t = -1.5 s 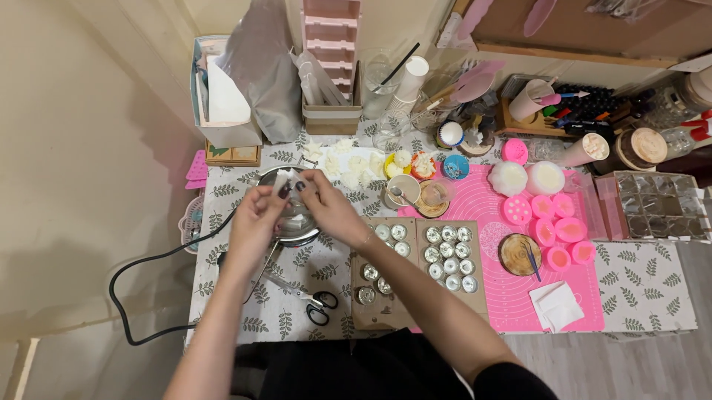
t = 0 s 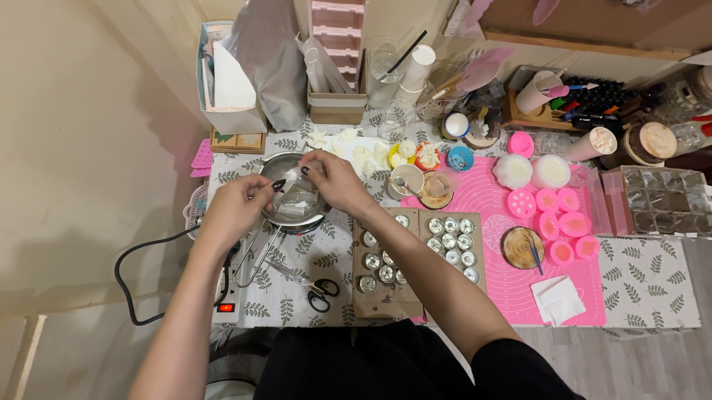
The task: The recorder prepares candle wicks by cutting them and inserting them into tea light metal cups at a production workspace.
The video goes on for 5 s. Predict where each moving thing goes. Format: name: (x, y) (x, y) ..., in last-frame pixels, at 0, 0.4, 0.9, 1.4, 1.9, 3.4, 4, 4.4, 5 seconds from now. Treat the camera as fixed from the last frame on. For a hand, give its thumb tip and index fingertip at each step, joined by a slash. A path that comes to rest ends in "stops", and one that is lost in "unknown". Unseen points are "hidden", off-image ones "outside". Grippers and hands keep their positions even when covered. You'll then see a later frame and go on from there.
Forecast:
black-handled scissors: (309, 287) (309, 287) (309, 287) (309, 287) (309, 287) (329, 311) (314, 252) (314, 246) (322, 244)
translucent white stick: (290, 177) (284, 181) (283, 182) (287, 179) (289, 182) (265, 187) (272, 197) (273, 198) (259, 187)
left hand: (270, 192)/(271, 191) (264, 189)/(268, 189) (264, 193)/(269, 194) (263, 196)/(267, 189) (266, 195)/(275, 188) (250, 198)/(254, 194) (258, 202)/(262, 194) (262, 209)/(264, 197) (255, 203)/(256, 186)
right hand: (304, 172)/(302, 166) (303, 175)/(302, 170) (301, 177)/(300, 172) (300, 170)/(298, 169) (314, 166)/(315, 176) (343, 317)/(325, 312) (313, 260)/(306, 267) (310, 257)/(307, 263) (316, 251)/(315, 262)

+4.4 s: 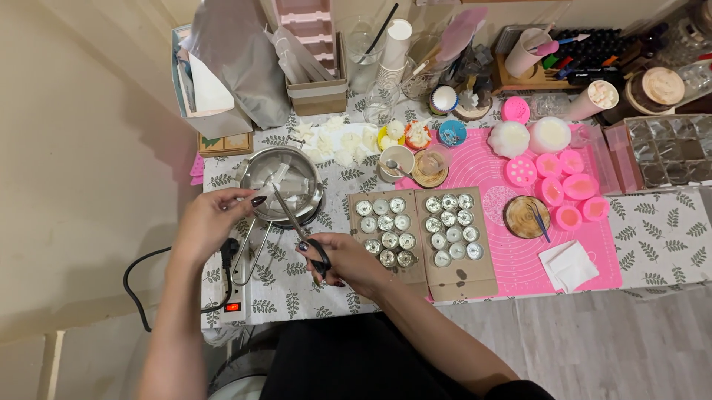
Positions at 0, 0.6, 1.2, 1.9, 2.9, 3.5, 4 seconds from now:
black-handled scissors: (304, 237) (311, 235) (320, 296) (303, 269) (310, 276) stops
translucent white stick: (261, 193) (247, 185) (244, 181) (244, 190) (257, 165) (259, 171) (253, 171)
left hand: (252, 206)/(253, 194) (244, 200)/(244, 183) (231, 198)/(235, 184) (249, 193)/(246, 200) (245, 174)/(246, 175) (242, 161)/(247, 187) (240, 167)/(258, 178)
right hand: (302, 248)/(301, 254) (307, 241)/(309, 252) (333, 316)/(328, 292) (304, 268)/(310, 260) (262, 173)/(267, 168) (284, 181)/(271, 164) (272, 178)/(264, 161)

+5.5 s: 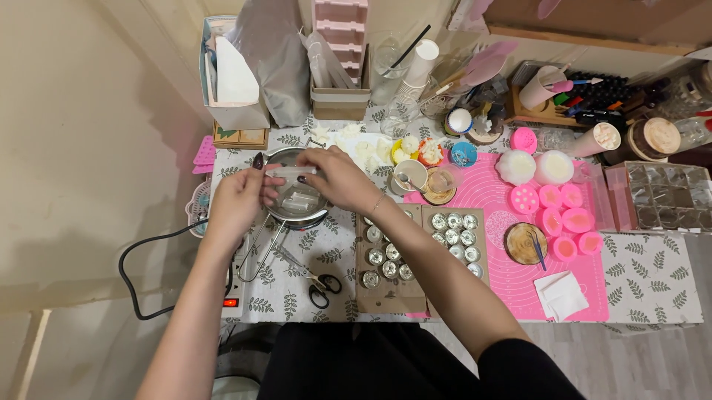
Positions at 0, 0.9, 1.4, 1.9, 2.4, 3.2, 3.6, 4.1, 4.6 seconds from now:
translucent white stick: hidden hidden hidden hidden (317, 53) (376, 242) (422, 252) (451, 244) (395, 229)
left hand: (259, 168)/(280, 172) (256, 181)/(252, 171) (261, 208)/(265, 204) (271, 211)/(271, 200) (245, 228)/(244, 210) (366, 252)/(362, 237) (413, 259)/(402, 248) (448, 254)/(434, 233) (379, 241)/(366, 229)
right hand: (306, 180)/(301, 165) (312, 186)/(309, 173) (343, 171)/(338, 167) (365, 128)/(358, 133) (316, 70)/(328, 62) (404, 239)/(393, 236) (435, 262)/(433, 246) (473, 256)/(470, 238) (420, 237)/(409, 219)

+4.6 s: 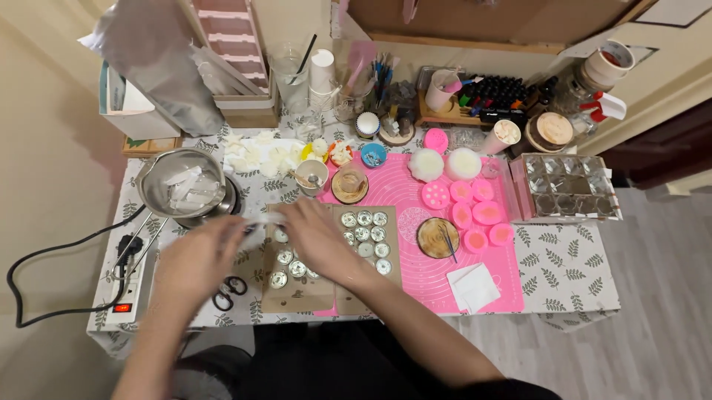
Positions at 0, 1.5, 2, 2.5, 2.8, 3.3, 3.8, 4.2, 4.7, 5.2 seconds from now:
translucent white stick: (263, 220) (174, 172) (180, 171) (168, 165) (167, 160) (176, 169) (186, 168) (186, 166) (191, 171) (182, 174)
left hand: (242, 232)/(237, 222) (143, 177)/(154, 181) (163, 190)/(182, 196) (141, 172)/(148, 170) (148, 169)/(162, 172) (150, 181)/(156, 183) (171, 182)/(191, 191) (170, 179)/(186, 190) (175, 187)/(180, 189) (172, 185)/(185, 196)
right hand: (288, 227)/(278, 209) (191, 179)/(192, 166) (191, 184)/(187, 178) (187, 176)/(187, 160) (179, 170)/(178, 161) (188, 176)/(187, 159) (190, 177)/(193, 169) (192, 176)/(198, 162) (198, 178)/(204, 175) (189, 180)/(194, 173)

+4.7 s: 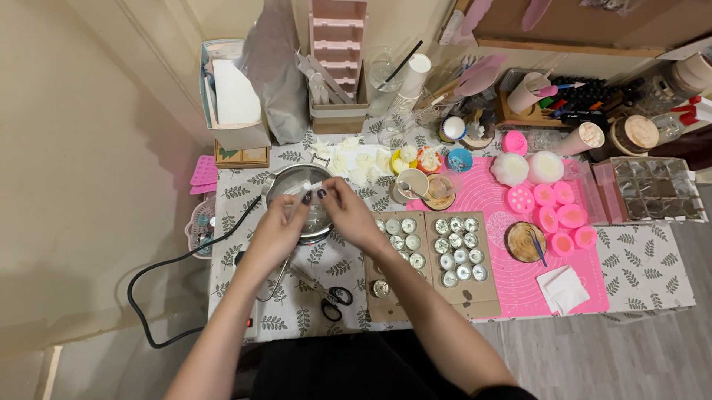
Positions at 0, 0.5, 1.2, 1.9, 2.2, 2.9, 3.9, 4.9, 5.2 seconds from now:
left hand: (301, 204)/(297, 204) (296, 202)/(307, 212) (296, 203)/(292, 205) (294, 199)/(304, 210) (291, 197)/(297, 205) (286, 201)/(283, 190) (289, 194)/(284, 191) (287, 190)/(303, 204) (290, 188)/(305, 202)
right hand: (321, 195)/(322, 190) (315, 196)/(314, 188) (314, 195)/(312, 192) (319, 190)/(310, 190) (311, 188)/(305, 185) (311, 193)/(310, 178) (308, 192)/(309, 183) (317, 191)/(306, 197) (322, 187)/(313, 203)

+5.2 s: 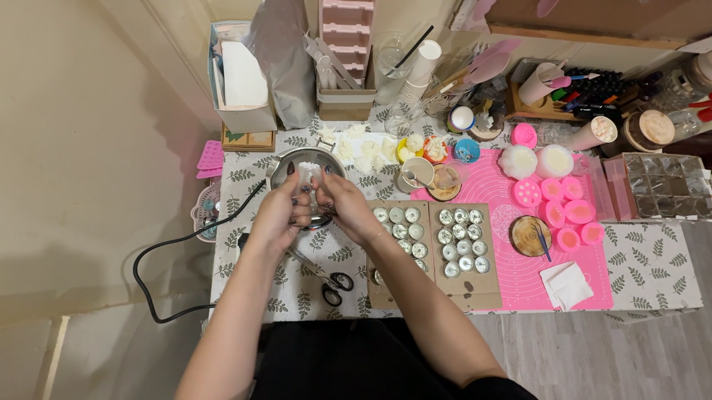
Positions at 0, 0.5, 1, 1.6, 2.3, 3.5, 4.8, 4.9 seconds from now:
right hand: (327, 172)/(317, 188) (323, 181)/(326, 170) (318, 182)/(316, 178) (319, 184)/(325, 176) (319, 175)/(313, 174) (321, 176)/(314, 178) (314, 182)/(305, 184) (316, 183)/(306, 184)

